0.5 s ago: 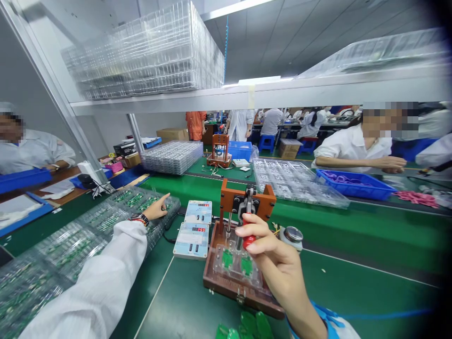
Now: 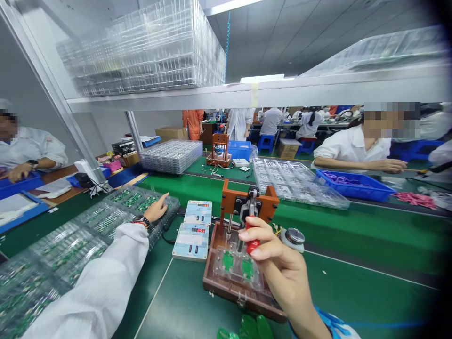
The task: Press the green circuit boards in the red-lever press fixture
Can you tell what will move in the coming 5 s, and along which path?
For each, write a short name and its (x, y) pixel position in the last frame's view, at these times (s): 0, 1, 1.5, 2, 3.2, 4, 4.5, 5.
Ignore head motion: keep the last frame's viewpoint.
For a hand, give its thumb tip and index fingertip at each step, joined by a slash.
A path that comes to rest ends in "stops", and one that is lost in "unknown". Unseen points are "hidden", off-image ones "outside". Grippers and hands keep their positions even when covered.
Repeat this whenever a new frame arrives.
red press lever: (252, 239) (252, 239) (253, 238) (252, 239) (254, 243) (264, 162) (255, 165) (255, 165)
green circuit board: (247, 269) (247, 269) (247, 269) (247, 269) (247, 269) (247, 269) (245, 274) (268, 269)
green circuit board: hidden hidden hidden hidden (199, 325) (194, 331) (191, 335) (197, 322)
left hand: (166, 206)/(169, 193) (168, 206)/(169, 192) (169, 206)/(170, 192) (170, 204)/(171, 194) (201, 283)/(200, 274) outside/(209, 307) outside/(197, 309) outside/(203, 293)
right hand: (257, 250)/(253, 263) (256, 250)/(251, 262) (256, 250)/(253, 261) (257, 251)/(252, 262) (244, 263)/(242, 245) (264, 140)/(248, 142) (257, 265)/(257, 259) (234, 271)/(227, 259)

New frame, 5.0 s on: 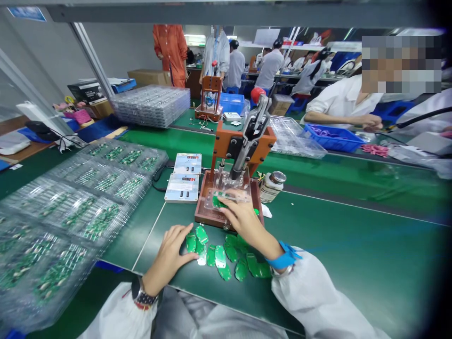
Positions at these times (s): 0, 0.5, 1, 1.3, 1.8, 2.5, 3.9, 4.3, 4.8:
green circuit board: (217, 202) (216, 201) (326, 175) (401, 197) stops
green circuit board: (261, 197) (292, 188) (328, 177) (411, 197) stops
green circuit board: (191, 243) (191, 242) (192, 245) (191, 245) (206, 225) (224, 208) (218, 201) stops
green circuit board: (198, 247) (198, 247) (198, 247) (199, 245) (214, 223) (232, 209) (235, 205) stops
left hand: (196, 254)/(195, 225) (194, 254)/(196, 224) (194, 251)/(200, 228) (195, 249)/(201, 230) (212, 232)/(215, 216) (232, 214)/(232, 202) (216, 204)/(222, 190) (217, 204)/(222, 189) (217, 204)/(219, 187)
right hand: (223, 207)/(217, 199) (215, 204)/(208, 197) (318, 181)/(315, 176) (326, 152)/(329, 153) (252, 225)/(243, 216) (232, 215)/(229, 202) (231, 208)/(226, 205) (234, 210)/(228, 207) (233, 208)/(229, 202)

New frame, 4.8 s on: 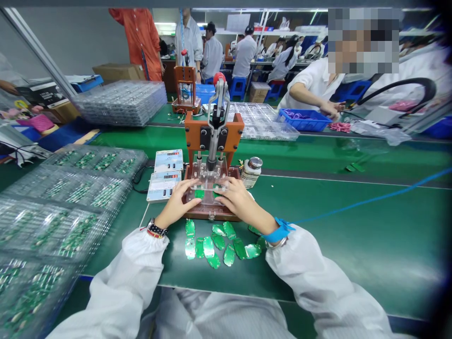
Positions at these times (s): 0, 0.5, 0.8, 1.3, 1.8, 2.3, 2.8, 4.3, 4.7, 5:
red press lever: (220, 80) (220, 80) (220, 80) (216, 77) (210, 144) (214, 153) stops
left hand: (200, 198)/(199, 181) (201, 198)/(200, 182) (201, 199)/(200, 183) (160, 180)/(160, 182) (176, 195)/(179, 166) (170, 196)/(173, 162) (168, 196)/(173, 162) (213, 233)/(216, 254) (214, 232)/(215, 255) (216, 231)/(210, 255)
right hand: (215, 199)/(211, 193) (216, 198)/(214, 196) (217, 201)/(214, 196) (210, 50)/(206, 65) (212, 170)/(184, 173) (213, 177)/(205, 194) (214, 175)/(207, 195) (215, 235)/(252, 238) (218, 237)/(255, 245) (218, 237)/(254, 244)

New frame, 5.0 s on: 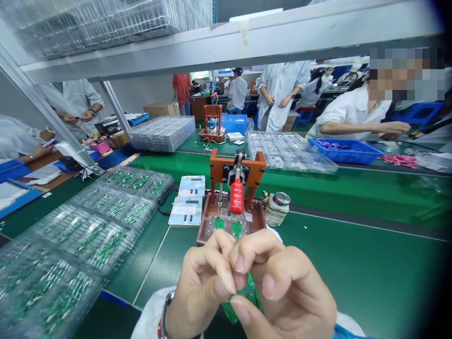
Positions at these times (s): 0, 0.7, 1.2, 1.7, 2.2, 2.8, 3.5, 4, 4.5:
left hand: (233, 281)/(226, 305) (229, 280)/(224, 303) (226, 275)/(233, 286) (231, 280)/(241, 283) (233, 275)/(241, 280) (233, 273)/(241, 282) (233, 275)/(236, 282) stops
right hand: (234, 289)/(270, 307) (233, 283)/(271, 310) (243, 277)/(275, 326) (248, 274)/(285, 333) (245, 270)/(274, 327) (246, 272)/(280, 334) unknown

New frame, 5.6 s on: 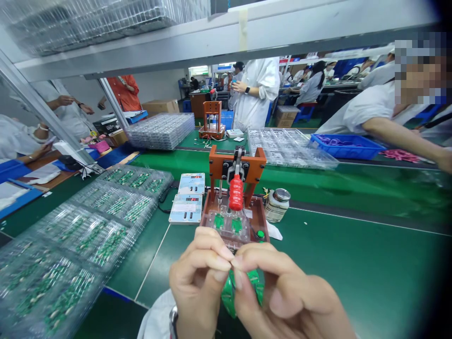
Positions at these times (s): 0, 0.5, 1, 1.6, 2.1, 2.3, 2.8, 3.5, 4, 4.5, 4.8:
red press lever: (236, 193) (236, 193) (236, 193) (236, 193) (236, 193) (236, 193) (236, 193) (236, 193) (232, 197) (244, 116) (242, 124)
left hand: (225, 265)/(232, 276) (208, 245)/(209, 261) (202, 257)/(207, 259) (211, 260)/(214, 259) (206, 252)/(216, 259) (213, 257)/(220, 267) (218, 267)/(228, 276) (190, 227)/(189, 232) (179, 207)/(178, 210) (179, 206)/(178, 208) (172, 213)/(170, 216)

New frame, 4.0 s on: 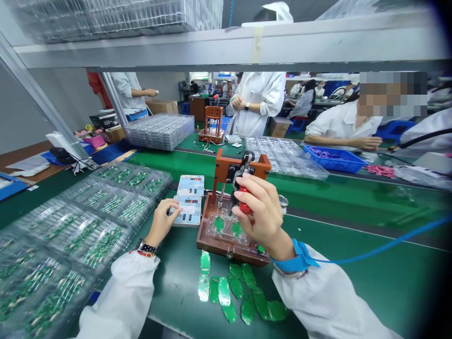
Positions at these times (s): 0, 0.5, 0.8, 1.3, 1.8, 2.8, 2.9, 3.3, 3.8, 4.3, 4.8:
red press lever: (245, 200) (257, 123) (251, 130) stops
green circuit board: (219, 224) (219, 224) (219, 224) (219, 224) (219, 222) (323, 210) stops
green circuit board: (237, 229) (237, 229) (237, 229) (237, 227) (256, 225) (331, 216) stops
green circuit board: (205, 261) (205, 261) (205, 261) (205, 261) (207, 259) (195, 270) (194, 263) (207, 234) (216, 224) (220, 226) (220, 227)
green circuit board: (203, 286) (203, 286) (203, 286) (203, 286) (203, 286) (203, 286) (203, 286) (205, 274) (242, 234) (239, 232) (238, 231)
left hand: (180, 208)/(179, 211) (180, 207)/(178, 209) (172, 214)/(170, 217) (189, 261)/(192, 256) (209, 292)/(216, 269) (202, 277)/(205, 259) (200, 272)/(201, 253) (211, 240)/(210, 215) (217, 228)/(224, 212) (223, 228)/(229, 222) (218, 227)/(231, 227)
right hand: (233, 210)/(231, 197) (258, 96)/(243, 109) (278, 177)/(282, 178) (233, 231)/(230, 224) (217, 230)/(212, 223) (241, 278)/(231, 272) (214, 297)/(207, 280) (204, 290)/(194, 274) (245, 240)/(245, 233) (234, 238)/(231, 225) (233, 238)/(233, 226)

